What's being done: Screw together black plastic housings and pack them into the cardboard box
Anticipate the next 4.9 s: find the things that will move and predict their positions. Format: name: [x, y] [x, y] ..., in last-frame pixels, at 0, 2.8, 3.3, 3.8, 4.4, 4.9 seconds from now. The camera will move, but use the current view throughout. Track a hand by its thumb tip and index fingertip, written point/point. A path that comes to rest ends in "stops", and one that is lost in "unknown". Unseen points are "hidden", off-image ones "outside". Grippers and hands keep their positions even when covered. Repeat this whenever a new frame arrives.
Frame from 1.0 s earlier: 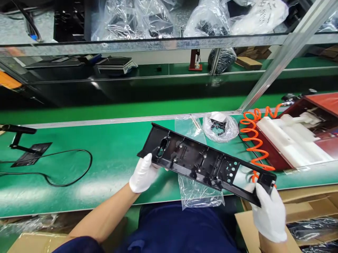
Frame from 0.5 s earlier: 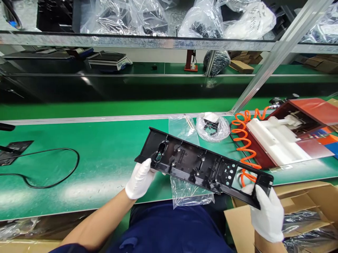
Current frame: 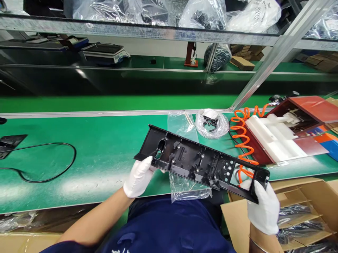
long black plastic housing: [201, 164] [196, 165] [193, 166] [198, 166] [192, 166] [193, 166]
left hand: [154, 154]/[161, 150] [152, 156]/[154, 159] [150, 155]/[152, 162] [151, 156]/[152, 161] [150, 156]/[150, 163] [148, 160]/[147, 163]

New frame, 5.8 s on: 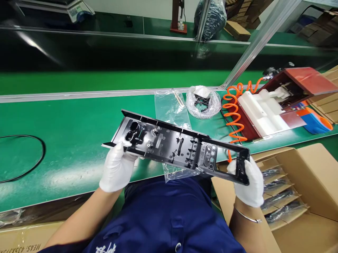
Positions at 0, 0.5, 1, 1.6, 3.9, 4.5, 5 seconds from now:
long black plastic housing: [178, 146] [175, 146] [175, 146] [171, 147] [136, 142] [148, 145] [148, 144]
left hand: [123, 137]/[133, 135] [118, 143]/[131, 140] [118, 141]/[130, 143] [119, 135]/[126, 126] [73, 111]/[108, 103] [90, 111]/[111, 105] [91, 113]/[108, 108]
right hand: [243, 159]/[235, 163] [240, 159]/[234, 161] [243, 158]/[234, 162] [247, 163]/[234, 151] unknown

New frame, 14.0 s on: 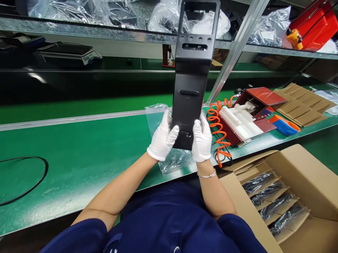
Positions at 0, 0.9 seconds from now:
long black plastic housing: [191, 81] [136, 83]
left hand: [179, 125]/[171, 107] [171, 112]/[164, 112]
right hand: [194, 120]/[195, 113] [178, 127]/[177, 127]

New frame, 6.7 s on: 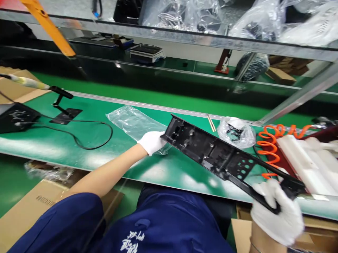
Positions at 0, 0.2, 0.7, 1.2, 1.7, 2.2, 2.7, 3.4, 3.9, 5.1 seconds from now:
long black plastic housing: [224, 158] [226, 166] [216, 165] [218, 161] [216, 162] [220, 165] [222, 169] [218, 168] [211, 168] [206, 168]
long clear plastic bag: [135, 125] [141, 123] [148, 123] [144, 123] [149, 123] [149, 131] [147, 134] [150, 135] [150, 136] [150, 139]
left hand: [163, 139]/[164, 139] [167, 130]/[167, 132] [175, 140]/[170, 146] [175, 134]/[171, 141] [176, 140]/[172, 145] [176, 141]/[172, 146] [176, 153]/[171, 161] [175, 155]/[171, 162] [170, 156]/[168, 163] [169, 160]/[166, 166]
right hand: [274, 185]/[278, 196] [269, 194]/[274, 196] [255, 186]/[262, 196] [253, 187]/[259, 202] [252, 186]/[258, 195] [260, 193]/[267, 199] [270, 202]/[279, 204] [274, 205]/[279, 202] [276, 205]/[278, 204] [268, 200]/[266, 195]

